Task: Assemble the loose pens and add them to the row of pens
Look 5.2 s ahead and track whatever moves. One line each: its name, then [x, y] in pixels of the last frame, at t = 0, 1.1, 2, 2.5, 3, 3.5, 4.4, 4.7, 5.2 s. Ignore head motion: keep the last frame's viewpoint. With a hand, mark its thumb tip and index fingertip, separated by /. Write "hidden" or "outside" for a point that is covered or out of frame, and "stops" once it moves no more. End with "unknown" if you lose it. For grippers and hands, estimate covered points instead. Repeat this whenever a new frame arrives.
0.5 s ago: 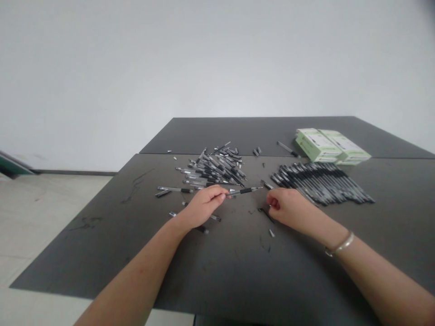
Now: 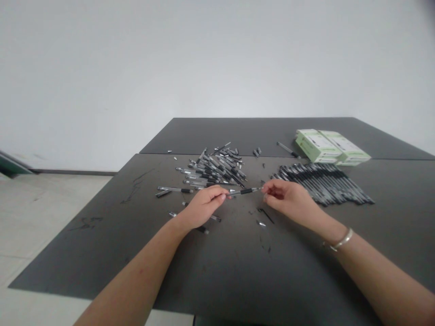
silver cone pen tip: [264, 189] [267, 188] [262, 191] [259, 193] [259, 194] [259, 194] [258, 198] stops
right hand: [266, 198]/[263, 195] [267, 191]/[265, 186] [262, 194]/[261, 190] [259, 194]/[258, 196] [259, 196]/[257, 198] [259, 198]/[257, 198] [258, 199]/[260, 207] [257, 200]/[261, 211] [255, 199]/[261, 211]

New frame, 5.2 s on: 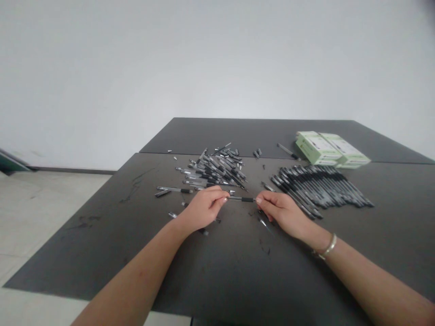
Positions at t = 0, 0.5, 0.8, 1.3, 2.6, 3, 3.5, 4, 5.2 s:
clear pen with black grip: [241, 199] [238, 190] [235, 187] [228, 181] [190, 168] [193, 174] [201, 183] [222, 189] [227, 200]
silver cone pen tip: [257, 200] [255, 186] [252, 183] [245, 175] hidden hidden [211, 178] [240, 186] hidden
clear pen cap with black clip: hidden hidden hidden hidden [227, 195] [229, 198] [235, 202] [250, 190] [246, 201]
clear pen barrel with black grip: [175, 189] [175, 189] [175, 189] [175, 189] hidden hidden [218, 193] [227, 194] [227, 194]
left hand: [226, 198]/[233, 200] [224, 194]/[229, 197] [222, 192]/[228, 194] [216, 186]/[222, 188] [183, 177]/[189, 181] [189, 180]/[195, 185] [200, 185]/[207, 187] [206, 194]/[213, 191] [211, 200]/[219, 200]
right hand: [255, 200]/[260, 212] [274, 186]/[269, 184] [270, 190]/[269, 187] [273, 189]/[270, 184] [226, 198]/[224, 197] [228, 201]/[227, 201] [233, 198]/[231, 201] [248, 197]/[246, 190] [241, 206]/[238, 200]

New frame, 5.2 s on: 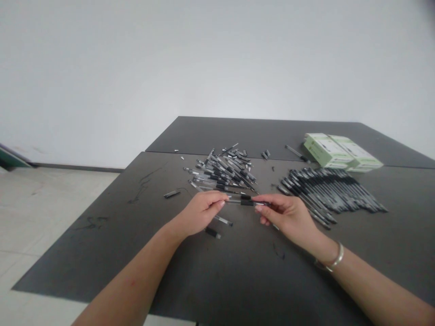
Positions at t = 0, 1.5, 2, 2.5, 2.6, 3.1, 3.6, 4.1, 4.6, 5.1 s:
clear pen with black grip: [241, 202] [303, 207] hidden hidden hidden hidden hidden hidden hidden hidden
left hand: [224, 202]/[231, 202] [221, 197]/[226, 199] [221, 198]/[226, 200] [221, 197]/[225, 199] [220, 198]/[225, 199] [219, 197]/[224, 198] [217, 196]/[222, 198] [217, 196]/[221, 199] [217, 195]/[221, 198] [219, 192]/[219, 182]
right hand: [256, 208]/[252, 202] [283, 197]/[292, 201] [289, 193]/[297, 197] [295, 190]/[298, 191] [294, 190]/[297, 190] [251, 178]/[246, 172] [230, 178]/[224, 173] [238, 189]/[229, 184] [241, 196]/[241, 195] [244, 195]/[243, 195]

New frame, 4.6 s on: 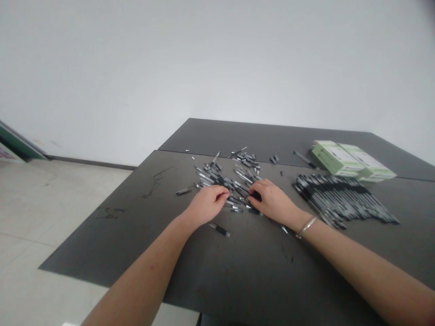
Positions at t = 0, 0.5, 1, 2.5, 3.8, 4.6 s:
thin black ink refill: hidden hidden hidden [247, 200] [263, 193] [263, 195]
left hand: [227, 195]/[231, 198] [230, 191]/[230, 182] [225, 189]/[231, 190] [214, 177]/[216, 181] stops
right hand: [250, 197]/[250, 196] [254, 196]/[253, 196] [252, 198]/[248, 195] [255, 202]/[256, 204] [279, 206]/[272, 201] [281, 210]/[274, 207]

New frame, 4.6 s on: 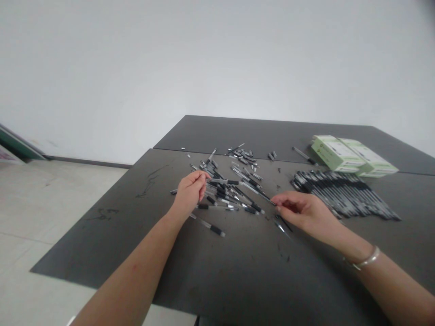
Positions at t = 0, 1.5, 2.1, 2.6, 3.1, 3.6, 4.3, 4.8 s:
silver cone pen tip: [281, 228] [281, 228] [279, 229] [275, 217] [274, 201] [272, 201] [269, 202] [266, 206]
clear pen with black grip: [224, 181] [231, 189] [223, 181] [224, 182] [239, 193] [241, 194] [243, 196] [245, 198]
thin black ink refill: [259, 193] [256, 195] [254, 181] [240, 182] hidden hidden hidden hidden
left hand: [207, 175]/[210, 180] [214, 180]/[217, 185] [211, 178]/[212, 180] [212, 179]/[213, 182] [222, 185]/[224, 189] [223, 186]/[226, 190] [225, 188]/[227, 191] [226, 190]/[230, 191]
right hand: [277, 209]/[270, 205] [273, 202]/[266, 196] [282, 227]/[285, 230] [278, 221]/[277, 223] [272, 207]/[270, 200] [271, 207]/[269, 200] [269, 207]/[265, 203] [267, 205]/[266, 216]

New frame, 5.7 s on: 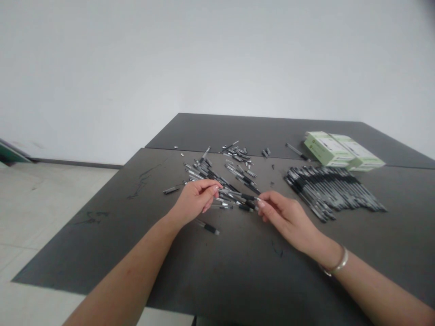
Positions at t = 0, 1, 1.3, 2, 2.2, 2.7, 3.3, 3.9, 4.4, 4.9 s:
silver cone pen tip: [260, 200] [259, 201] [257, 203] [248, 195] [246, 194] [246, 190] [246, 189] [249, 198] hidden hidden
clear pen with black grip: [239, 195] [237, 194] [237, 196] [227, 189] [226, 188] [225, 187] [225, 186] [229, 192] [230, 193] [233, 197]
clear pen cap with black clip: hidden hidden hidden hidden hidden [253, 176] [257, 196] [257, 201] [262, 203] [257, 206]
left hand: [220, 188]/[223, 189] [218, 187]/[222, 190] [219, 189]/[222, 190] [210, 181]/[213, 186] [209, 180]/[212, 185] [208, 178]/[210, 183] [208, 177]/[210, 181] [212, 181]/[214, 185] [213, 182]/[214, 186] [217, 186]/[220, 191]
right hand: [261, 204]/[259, 211] [266, 199]/[258, 210] [259, 206]/[259, 215] [266, 189]/[262, 195] [264, 178]/[259, 176] [255, 176]/[254, 176] [261, 201]/[253, 191] [258, 207]/[251, 199] [260, 207]/[252, 200] [255, 209]/[253, 207]

